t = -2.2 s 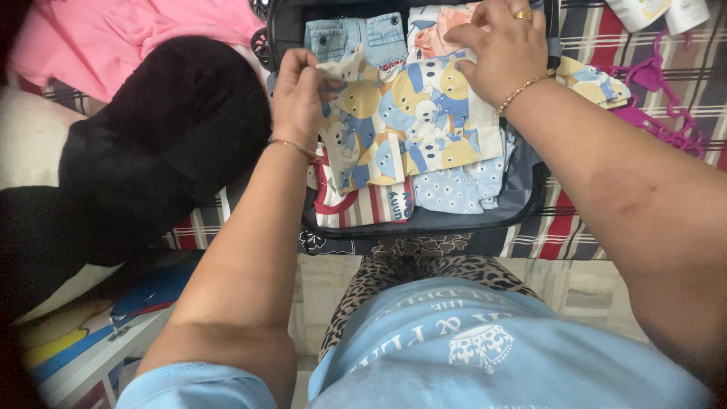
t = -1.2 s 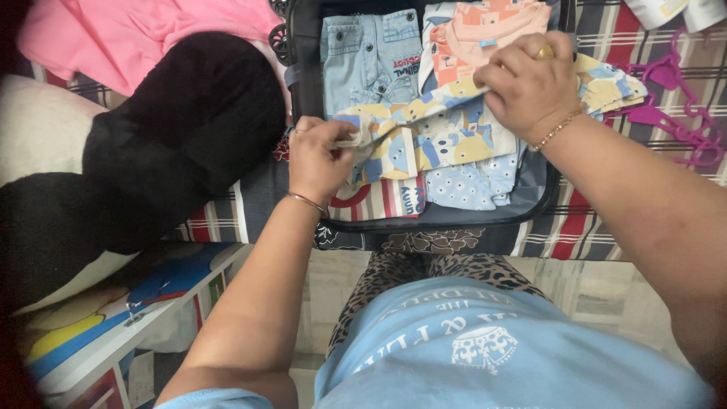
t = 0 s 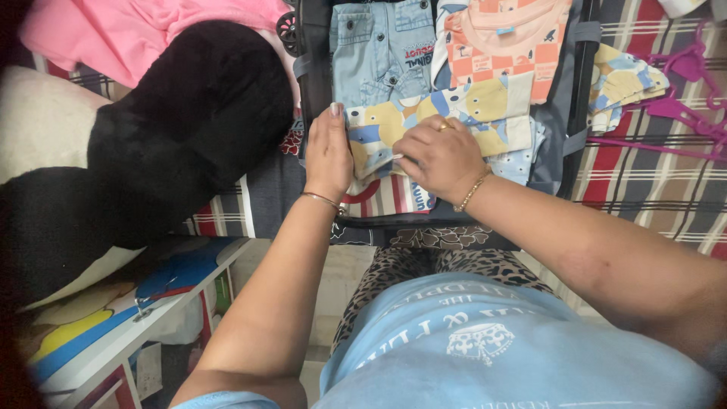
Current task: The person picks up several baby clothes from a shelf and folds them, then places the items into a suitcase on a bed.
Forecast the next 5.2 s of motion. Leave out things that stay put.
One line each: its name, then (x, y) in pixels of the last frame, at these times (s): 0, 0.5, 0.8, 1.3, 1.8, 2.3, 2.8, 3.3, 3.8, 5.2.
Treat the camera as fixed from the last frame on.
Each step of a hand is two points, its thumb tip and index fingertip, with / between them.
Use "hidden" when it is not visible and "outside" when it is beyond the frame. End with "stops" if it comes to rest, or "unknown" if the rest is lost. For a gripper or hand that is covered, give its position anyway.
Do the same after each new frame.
yellow and blue cartoon-print baby shirt: (432, 123) (438, 125) (440, 124) (439, 123) (452, 118) (471, 120) (464, 130) (427, 128) (454, 115) (454, 115)
yellow and blue cartoon-print baby shorts: (622, 84) (622, 84) (622, 84) (622, 84) (622, 84) (622, 84) (622, 84) (610, 86) (685, 113) outside
left hand: (336, 112)/(345, 108) (374, 167)/(344, 149) (374, 170)/(354, 168) (364, 162)/(350, 161) (429, 139)/(422, 143) (455, 135)/(428, 137) (468, 126)/(453, 116) (435, 131)/(408, 117) (575, 139)/(545, 13) outside/(571, 326)
right hand: (403, 159)/(404, 153) (421, 151)/(426, 131) (409, 181)/(402, 133) (401, 191)/(404, 132) (406, 179)/(418, 136) (484, 138)/(462, 134) (507, 136)/(492, 163) (627, 112)/(636, 86) (668, 78)/(688, 56) outside

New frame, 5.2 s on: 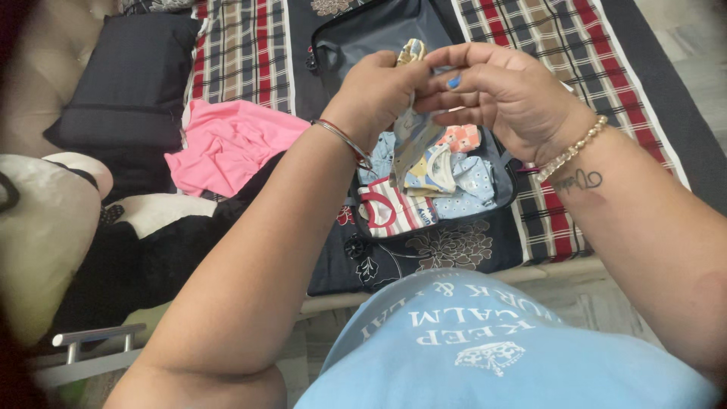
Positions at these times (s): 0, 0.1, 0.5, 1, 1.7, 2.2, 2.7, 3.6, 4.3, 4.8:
yellow and blue cartoon-print baby shirt: (432, 170) (432, 170) (432, 170) (432, 170) (432, 170) hidden hidden (437, 177) (412, 179) (383, 184)
yellow and blue cartoon-print baby shorts: (411, 119) (420, 112) (399, 132) (403, 133) (401, 117) (441, 150) (433, 164) (484, 131) (473, 145) (427, 158)
left hand: (428, 66)/(424, 72) (421, 70)/(426, 75) (349, 54)/(389, 74) (372, 117)/(375, 99) (362, 101)/(367, 87) (405, 130)/(413, 134) (411, 168)/(403, 162) (448, 193)/(438, 148) (382, 162)/(393, 160) (355, 178)/(369, 166)
right hand: (455, 78)/(438, 63) (452, 78)/(452, 45) (428, 140)/(422, 128) (435, 114)/(426, 101) (452, 81)/(434, 80) (456, 139)/(450, 129) (443, 160)/(441, 157) (496, 124)/(494, 118) (481, 141)/(483, 134) (429, 185)/(426, 174)

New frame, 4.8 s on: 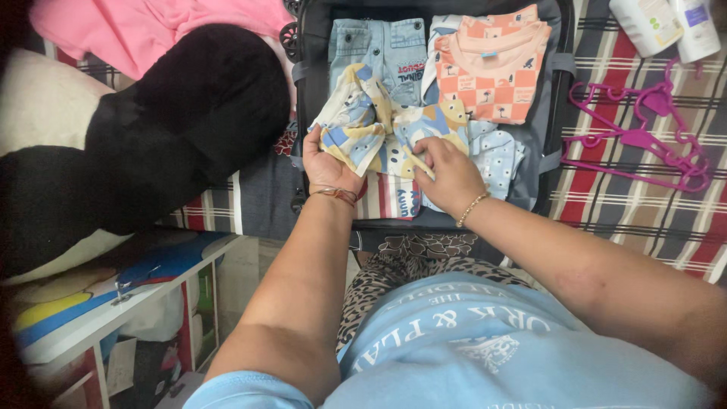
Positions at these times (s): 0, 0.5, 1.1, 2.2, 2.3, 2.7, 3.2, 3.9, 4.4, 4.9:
yellow and blue cartoon-print baby shirt: (361, 125) (357, 125) (364, 118) (431, 138) (428, 136) (367, 59) (366, 71) (283, 386) hidden hidden
yellow and blue cartoon-print baby shorts: (432, 131) (432, 125) (422, 160) (426, 178) (429, 182) hidden hidden hidden hidden hidden
left hand: (317, 125)/(344, 103) (313, 133)/(341, 108) (308, 136)/(335, 112) (422, 160)/(412, 148) (419, 151)/(414, 137) (387, 102)/(384, 106) (358, 116)/(357, 105) outside outside outside
right hand: (420, 168)/(422, 150) (404, 145)/(412, 129) (387, 87)/(388, 72) (447, 140)/(450, 144) (446, 131)/(442, 134) (391, 46)/(386, 13) (388, 103)/(375, 72) (211, 387)/(190, 341) outside outside

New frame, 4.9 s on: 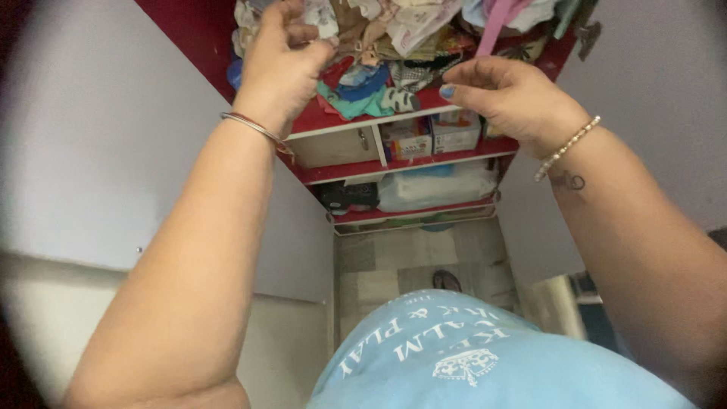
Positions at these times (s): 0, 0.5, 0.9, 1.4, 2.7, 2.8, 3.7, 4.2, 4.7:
cream animal-print baby shirt: (426, 11) (426, 11) (426, 11) (426, 11) (426, 11) (426, 11) (426, 11) outside outside
brown and white baby garment: (354, 20) (354, 20) (354, 20) (341, 7) outside outside stops
left hand: (329, 45)/(300, 2) (318, 19)/outside (340, 33)/(329, 20) (349, 71)/(344, 68) (379, 32)/(376, 14) (378, 30)/(373, 18) (366, 21)/outside (372, 40)/(361, 12) (372, 42)/(362, 2)
right hand: (452, 95)/(449, 77) (421, 44)/(424, 6) (417, 75)/(419, 36) (434, 76)/(417, 49) (440, 75)/(419, 51) (440, 73)/(420, 52) (435, 76)/(418, 53) (418, 21)/outside outside

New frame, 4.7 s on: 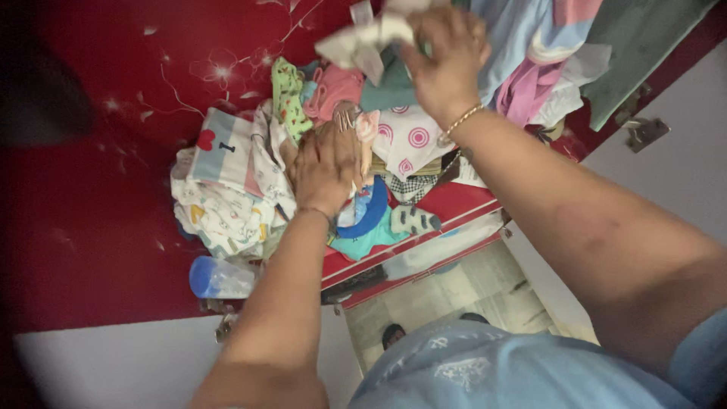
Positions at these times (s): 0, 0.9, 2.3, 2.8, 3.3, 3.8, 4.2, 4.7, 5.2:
cream animal-print baby shirt: (375, 36) (252, 169) (373, 245) (399, 235) (416, 282) (645, 375) outside outside outside
teal elephant-print baby shorts: (392, 86) (405, 56) (453, 110) (450, 150) (530, 233) outside outside outside outside
left hand: (353, 164)/(327, 122) (202, 160)/(198, 138) (383, 186)/(378, 144) (358, 159)/(375, 126) (382, 242)/(412, 202) outside outside unknown
right hand: (400, 50)/(410, 34) (398, 83)/(414, 48) (465, 2)/(437, 17) (493, 76)/(460, 100) (621, 223)/(594, 200) outside unknown

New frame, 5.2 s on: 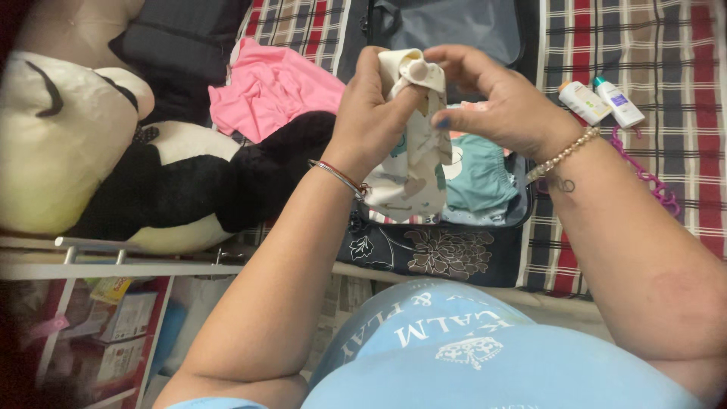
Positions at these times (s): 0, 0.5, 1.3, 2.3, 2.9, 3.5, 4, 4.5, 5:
cream animal-print baby shirt: (411, 142) (457, 134) (458, 103) (483, 107) (430, 141) (430, 136) (434, 136) (439, 139) (446, 140)
left hand: (419, 83)/(397, 66) (435, 94)/(419, 62) (413, 105)/(408, 104) (440, 149)/(438, 153) (396, 190)/(393, 188) (389, 162)/(395, 170) (376, 127)/(382, 126) (392, 179)/(384, 162) (397, 187)/(391, 186)
right hand: (444, 117)/(441, 70) (506, 56)/(487, 50) (466, 21)/(453, 25) outside (451, 179)/(464, 164) (485, 184)/(487, 177) (498, 161)/(506, 159) (502, 163)/(505, 162) (519, 160)/(527, 150)

